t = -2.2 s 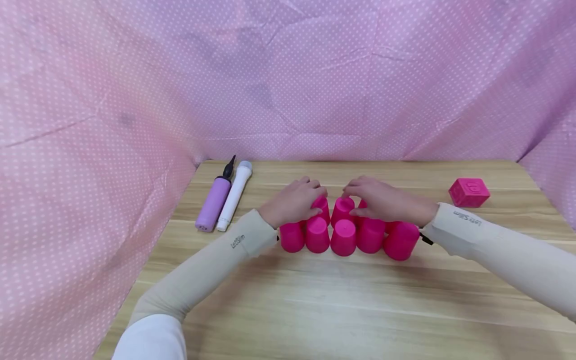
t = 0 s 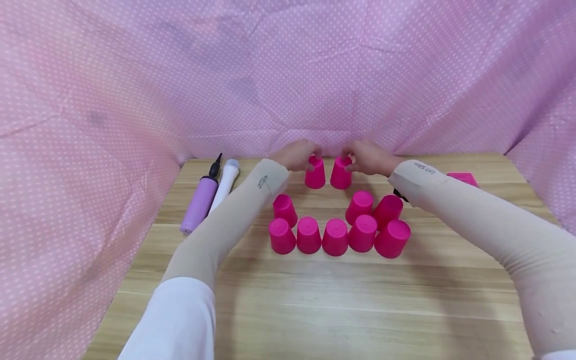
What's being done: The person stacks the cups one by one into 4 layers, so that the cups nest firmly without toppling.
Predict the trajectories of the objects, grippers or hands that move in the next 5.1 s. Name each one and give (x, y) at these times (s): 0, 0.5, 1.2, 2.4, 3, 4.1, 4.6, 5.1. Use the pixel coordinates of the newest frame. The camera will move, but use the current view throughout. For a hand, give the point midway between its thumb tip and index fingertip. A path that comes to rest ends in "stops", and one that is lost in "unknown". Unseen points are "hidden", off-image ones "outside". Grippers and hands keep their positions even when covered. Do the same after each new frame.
pink plastic cup: (284, 208) (284, 208) (284, 209) (283, 179) (288, 173) stops
pink plastic cup: (359, 205) (359, 205) (358, 206) (365, 180) (368, 174) stops
left hand: (315, 165) (290, 188) (275, 212) (279, 174) (283, 167) (276, 222) (275, 236) (274, 239)
right hand: (345, 166) (364, 193) (367, 207) (373, 173) (373, 167) (396, 212) stops

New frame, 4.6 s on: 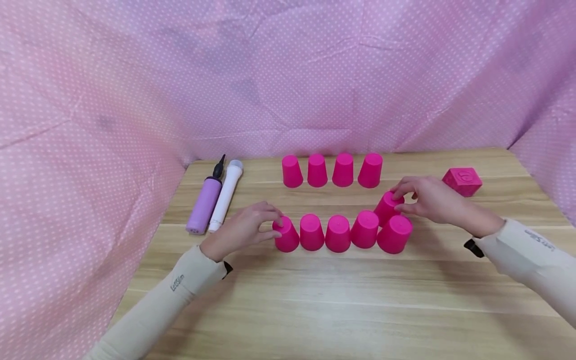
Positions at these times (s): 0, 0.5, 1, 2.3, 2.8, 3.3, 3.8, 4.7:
pink plastic cup: (388, 206) (389, 208) (385, 201) (360, 145) (362, 153) stops
pink plastic cup: (285, 234) (286, 235) (282, 223) (304, 147) stops
left hand: (279, 234) (279, 236) (275, 219) (303, 139) (303, 174) (305, 229) (306, 233) (309, 235)
right hand: (396, 207) (397, 209) (397, 196) (364, 137) (370, 180) (369, 229) (348, 231) (340, 234)

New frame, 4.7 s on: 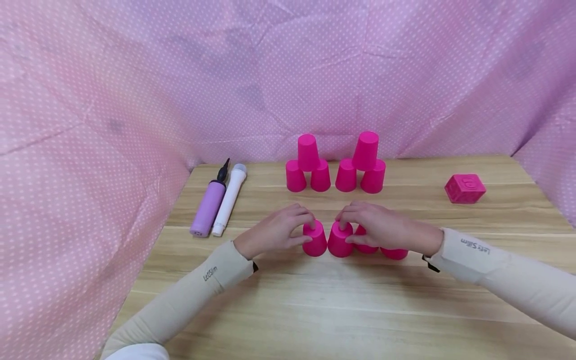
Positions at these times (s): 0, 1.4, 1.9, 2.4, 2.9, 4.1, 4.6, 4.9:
pink plastic cup: (314, 239) (307, 213) (310, 138) (315, 121) (319, 122) stops
pink plastic cup: (340, 239) (340, 213) (337, 153) stops
left hand: (311, 239) (302, 210) (304, 131) (311, 111) (317, 110) (354, 181) (369, 231) (370, 234)
right hand: (343, 239) (344, 207) (339, 144) (336, 142) (334, 136) (384, 187) (407, 242) (406, 243)

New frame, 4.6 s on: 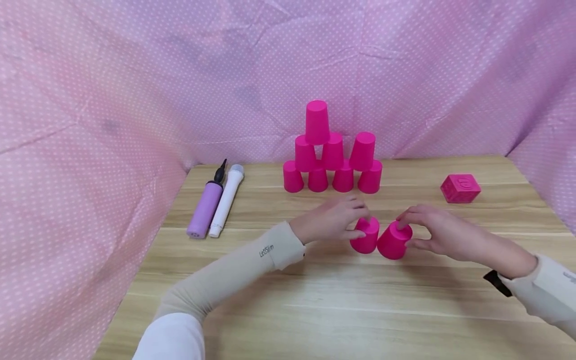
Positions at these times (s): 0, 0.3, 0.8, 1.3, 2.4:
pink plastic cup: (364, 235) (365, 236) (365, 235) (365, 236) (334, 158)
pink plastic cup: (394, 240) (394, 241) (394, 241) (394, 242) (378, 168)
left hand: (366, 231) (368, 233) (369, 233) (369, 233) (328, 154)
right hand: (404, 241) (404, 242) (403, 242) (403, 243) (387, 169)

